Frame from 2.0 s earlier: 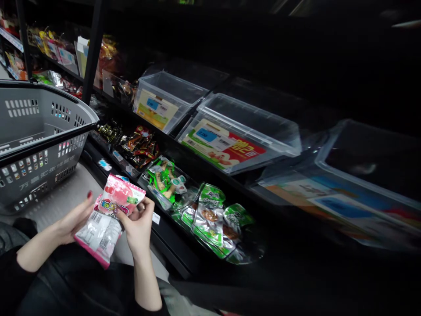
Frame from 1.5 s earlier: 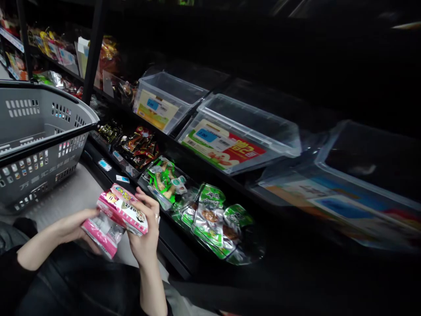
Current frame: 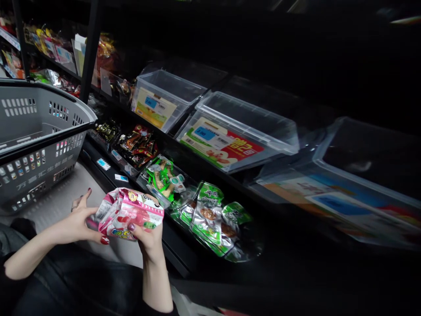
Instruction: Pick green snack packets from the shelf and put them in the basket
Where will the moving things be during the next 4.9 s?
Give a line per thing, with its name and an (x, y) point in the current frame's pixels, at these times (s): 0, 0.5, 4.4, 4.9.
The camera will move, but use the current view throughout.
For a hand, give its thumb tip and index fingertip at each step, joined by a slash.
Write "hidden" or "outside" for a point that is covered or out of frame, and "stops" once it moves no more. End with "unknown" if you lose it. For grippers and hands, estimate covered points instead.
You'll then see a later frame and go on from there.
pink candy bag: (126, 216) (119, 213) (53, 110) hidden
black and gold braised egg packet: hidden hidden (121, 128) (112, 241)
left hand: (105, 241)/(109, 216) (102, 233)/(113, 209) (135, 114)/(116, 105) (110, 256)/(97, 192)
right hand: (131, 224)/(145, 196) (113, 218)/(140, 200) (115, 198)/(107, 196) (126, 216)/(129, 218)

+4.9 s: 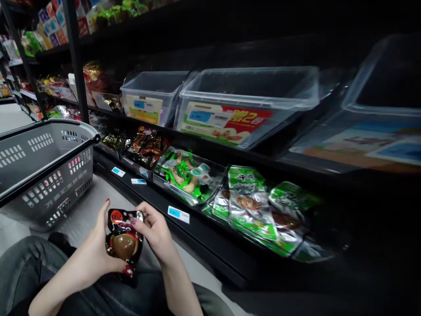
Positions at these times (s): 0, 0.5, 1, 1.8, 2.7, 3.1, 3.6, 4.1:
black and gold braised egg packet: (124, 244) (124, 239) (126, 239) (151, 261) (138, 238) (138, 239) (139, 239) (143, 241)
left hand: (125, 260)/(108, 201) (118, 250)/(122, 246) (120, 249)/(120, 254) (156, 293)/(160, 270) (140, 260)/(139, 235) (142, 262)/(138, 234) (140, 262)/(139, 235) (145, 265)/(146, 244)
right hand: (129, 217)/(137, 220) (136, 214)/(140, 214) (138, 210)/(138, 215) (155, 231)/(154, 234) (143, 213)/(138, 202) (143, 214)/(138, 201) (144, 215)/(140, 201) (154, 223)/(144, 203)

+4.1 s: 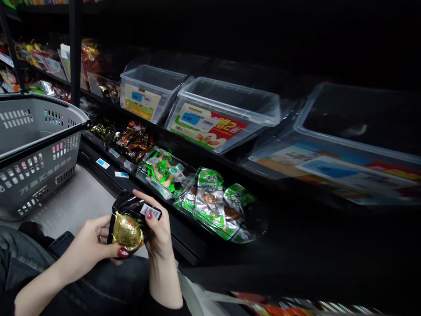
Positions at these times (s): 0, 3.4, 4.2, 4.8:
black and gold braised egg packet: (131, 227) (112, 88) (160, 193) (163, 204)
left hand: (131, 249)/(132, 230) (106, 97)/(100, 104) (154, 214)/(146, 231) (173, 226)/(166, 248)

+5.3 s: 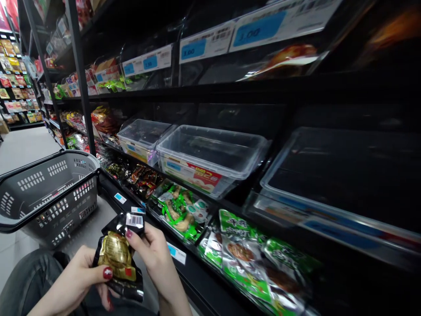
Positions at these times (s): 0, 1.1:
left hand: (117, 270)/(123, 281) (120, 279)/(118, 306)

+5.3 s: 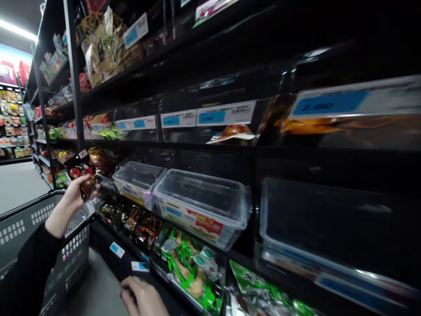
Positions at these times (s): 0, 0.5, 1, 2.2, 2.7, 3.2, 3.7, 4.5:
black and gold braised egg packet: hidden outside (93, 299) outside outside outside outside outside
black and gold braised egg packet: (84, 176) outside outside outside outside outside outside outside
left hand: (88, 177)/(93, 180) outside outside outside outside outside outside outside
right hand: (126, 290)/(118, 288) outside (101, 276)/(102, 272) (88, 288)/(90, 292) (91, 288)/(92, 298) (90, 292)/(92, 306) (87, 290)/(85, 283) (87, 291)/(89, 284)

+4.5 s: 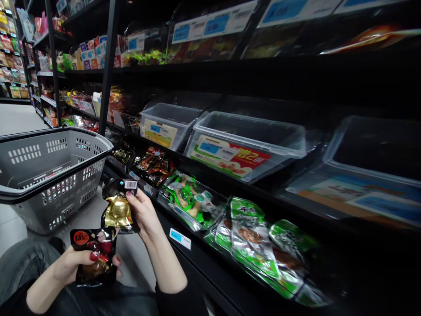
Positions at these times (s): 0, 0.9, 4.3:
black and gold braised egg packet: (119, 209) (122, 218) (139, 184)
black and gold braised egg packet: (95, 256) (102, 262) hidden
left hand: (96, 256)/(113, 251) (110, 264)/(120, 255) (116, 144)/(116, 153)
right hand: (126, 191)/(125, 189) (138, 184)/(122, 195) (150, 185)/(151, 184)

